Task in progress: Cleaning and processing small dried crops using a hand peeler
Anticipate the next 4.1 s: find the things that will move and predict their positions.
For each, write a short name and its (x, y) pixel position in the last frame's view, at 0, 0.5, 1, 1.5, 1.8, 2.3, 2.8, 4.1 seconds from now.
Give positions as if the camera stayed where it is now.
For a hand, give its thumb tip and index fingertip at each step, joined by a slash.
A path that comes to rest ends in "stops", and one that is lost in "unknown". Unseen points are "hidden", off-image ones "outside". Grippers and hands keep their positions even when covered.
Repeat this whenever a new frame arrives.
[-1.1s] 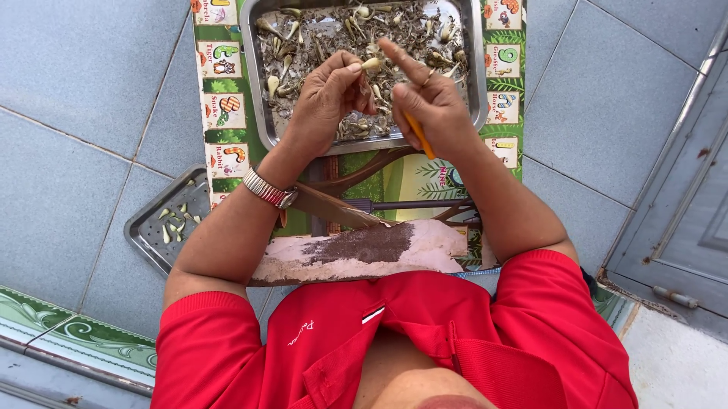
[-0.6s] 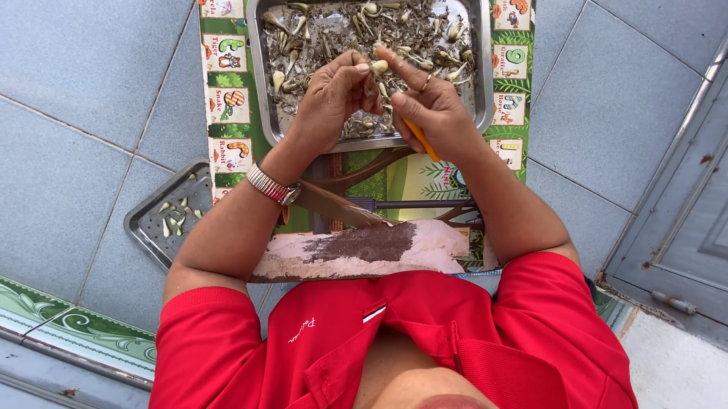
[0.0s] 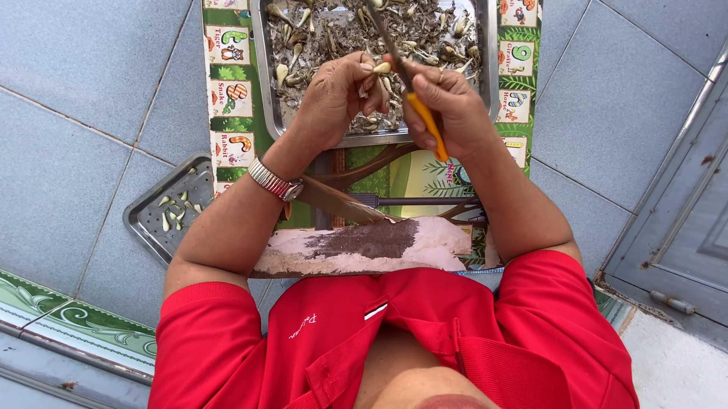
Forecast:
orange-handled knife: (406, 86) (400, 89) (403, 86) (403, 107) (433, 79) (425, 87) (416, 107) (421, 99)
small pale bulb: (381, 68) (383, 67) (390, 59) (386, 62) (382, 62) (381, 60) (381, 59) (379, 46)
left hand: (369, 70)/(364, 85) (374, 68)/(372, 90) (389, 69)/(392, 66) (386, 70)/(389, 75) (379, 68)/(387, 75) (378, 69)/(385, 74) (375, 71)/(383, 75) (378, 59)/(382, 62)
right hand: (418, 82)/(392, 56) (410, 89)/(389, 55) (411, 83)/(391, 50) (398, 92)/(383, 54) (431, 63)/(418, 28) (424, 67)/(416, 27) (410, 77)/(402, 32) (417, 74)/(409, 28)

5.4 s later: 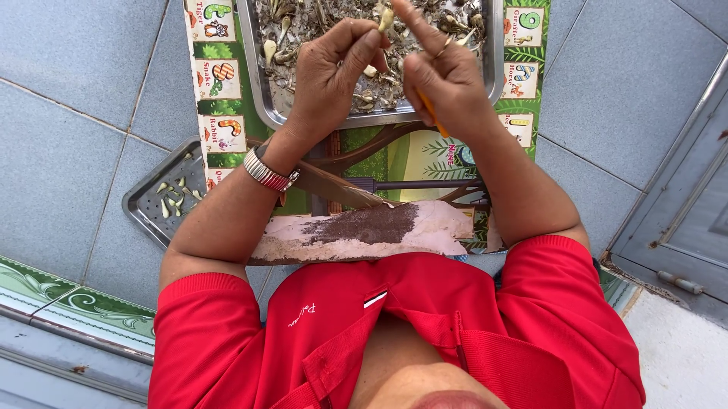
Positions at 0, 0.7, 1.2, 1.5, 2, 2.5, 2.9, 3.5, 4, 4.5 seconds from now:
orange-handled knife: (414, 84) (413, 77) (410, 82) (421, 73) (411, 75) (402, 66) (405, 80) (431, 58) (409, 83) (414, 76)
left hand: (375, 35)/(384, 48) (383, 41)/(385, 42) (380, 42)/(382, 44) (380, 40)/(381, 44) (377, 34)/(378, 28) (373, 30)/(372, 29) (370, 30)/(371, 34) (370, 29)/(373, 39) stops
right hand: (410, 55)/(404, 1) (406, 49)/(393, 5) (401, 56)/(392, 5) (413, 45)/outside (408, 51)/(399, 3) (404, 54)/(393, 12) (402, 57)/(391, 12) (427, 37)/outside (404, 59)/(397, 9) (407, 55)/(397, 11)

